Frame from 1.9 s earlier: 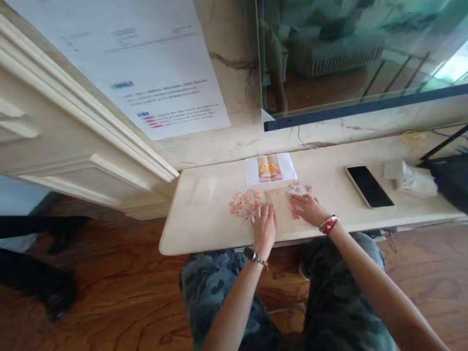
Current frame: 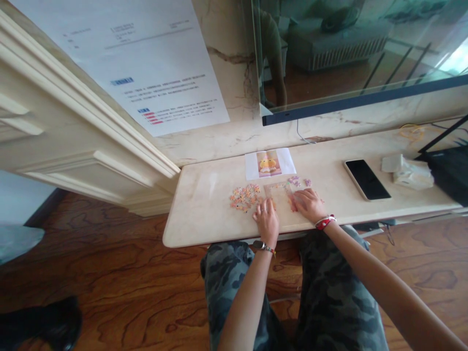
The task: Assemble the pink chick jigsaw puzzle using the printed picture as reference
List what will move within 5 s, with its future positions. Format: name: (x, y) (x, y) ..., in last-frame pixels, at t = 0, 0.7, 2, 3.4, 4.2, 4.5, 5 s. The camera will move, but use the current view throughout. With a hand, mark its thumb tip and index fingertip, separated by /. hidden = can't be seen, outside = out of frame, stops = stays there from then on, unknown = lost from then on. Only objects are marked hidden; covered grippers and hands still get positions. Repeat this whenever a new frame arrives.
pink puzzle edge piece: hidden hidden (321, 202) (319, 201) (328, 203) (322, 204) (295, 208)
right hand: (296, 202)/(293, 196) (321, 193)/(319, 186) (320, 203)/(320, 202) (314, 207)/(312, 204) (320, 203)/(322, 201) (324, 205)/(326, 196) (295, 214)/(294, 212)

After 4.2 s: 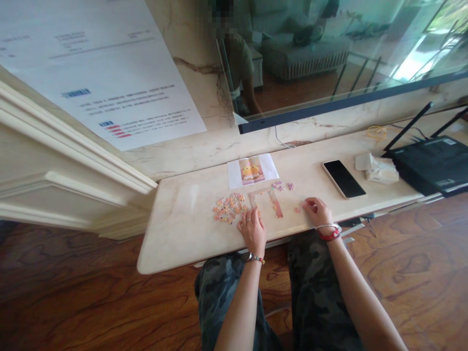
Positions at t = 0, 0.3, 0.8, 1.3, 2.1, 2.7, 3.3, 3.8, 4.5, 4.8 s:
pink puzzle edge piece: (311, 206) (305, 208) (280, 215) (280, 215) (280, 214) (280, 214) (281, 218) stops
purple puzzle edge piece: (290, 187) (290, 187) (290, 187) (290, 187) (290, 187) (290, 187) (292, 188) (292, 196) (278, 214) (274, 222)
left hand: (258, 221)/(258, 210) (259, 220)/(259, 210) (259, 219)/(259, 211) (258, 220)/(259, 210) (258, 220)/(258, 210) (250, 221)/(253, 206) (245, 220)/(252, 202) (256, 228)/(255, 214) (273, 227)/(274, 219) (275, 225)/(275, 224)
right hand: (305, 206)/(306, 204) (308, 209)/(309, 199) (282, 220)/(280, 218) (283, 218)/(280, 219) (283, 220)/(279, 219) (282, 217)/(276, 207) (291, 190)/(290, 185) (295, 198)/(294, 197) (281, 214)/(276, 211) (288, 217)/(282, 213)

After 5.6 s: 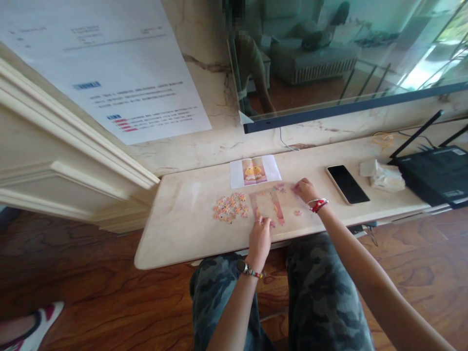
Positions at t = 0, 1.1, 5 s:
purple puzzle corner piece: (295, 188) (291, 206) hidden
right hand: (294, 189)/(294, 189) (293, 212)/(288, 209) unknown

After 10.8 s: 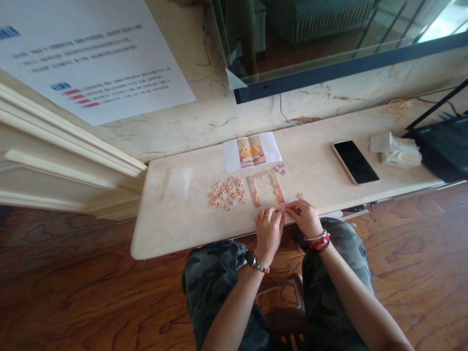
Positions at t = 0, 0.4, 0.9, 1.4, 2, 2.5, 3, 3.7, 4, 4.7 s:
pink puzzle edge piece: (300, 196) (300, 196) (302, 195) (295, 199) (294, 199) (293, 200) (292, 202) (293, 204) (294, 205) (277, 210)
purple puzzle edge piece: hidden hidden hidden (267, 213) (275, 212) (276, 212) (277, 213) (275, 212) (274, 212) hidden
left hand: (283, 218)/(284, 214) (281, 214)/(283, 209) (274, 211)/(276, 209) (266, 219)/(268, 214) (274, 216)/(275, 213) (276, 214)/(275, 214) (277, 216)/(277, 215) (276, 216)/(275, 211) (278, 216)/(276, 209) (273, 218)/(273, 213)
right hand: (287, 209)/(287, 210) (286, 209)/(287, 211) (303, 198)/(302, 193) (300, 203)/(298, 199) (298, 205)/(293, 200) (287, 216)/(277, 212) (292, 219)/(280, 211) (297, 212)/(289, 202) (295, 208)/(294, 205) (278, 213)/(275, 214)

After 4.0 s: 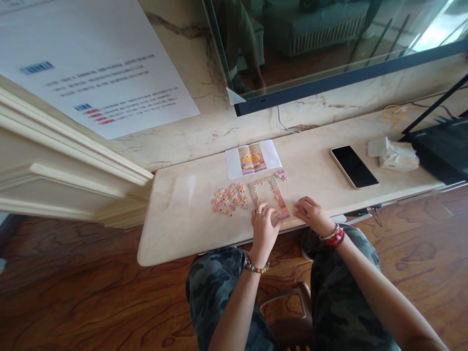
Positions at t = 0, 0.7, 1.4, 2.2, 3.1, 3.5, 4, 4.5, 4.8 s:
pink puzzle edge piece: (295, 210) (278, 215) (279, 216) stops
left hand: (279, 221)/(277, 214) (274, 223)/(274, 218) (273, 224)/(274, 219) (275, 223)/(275, 221) (272, 221)/(272, 218) (263, 216)/(263, 214) (257, 222)/(258, 219) (262, 219)/(263, 217) (261, 218)/(261, 212)
right hand: (296, 213)/(294, 210) (279, 218)/(277, 219) (287, 222)/(279, 220) (291, 218)/(282, 215) (292, 216)/(284, 213) (298, 184)/(295, 178) (289, 182)/(286, 177) (290, 183)/(290, 183) (290, 183)/(289, 183)

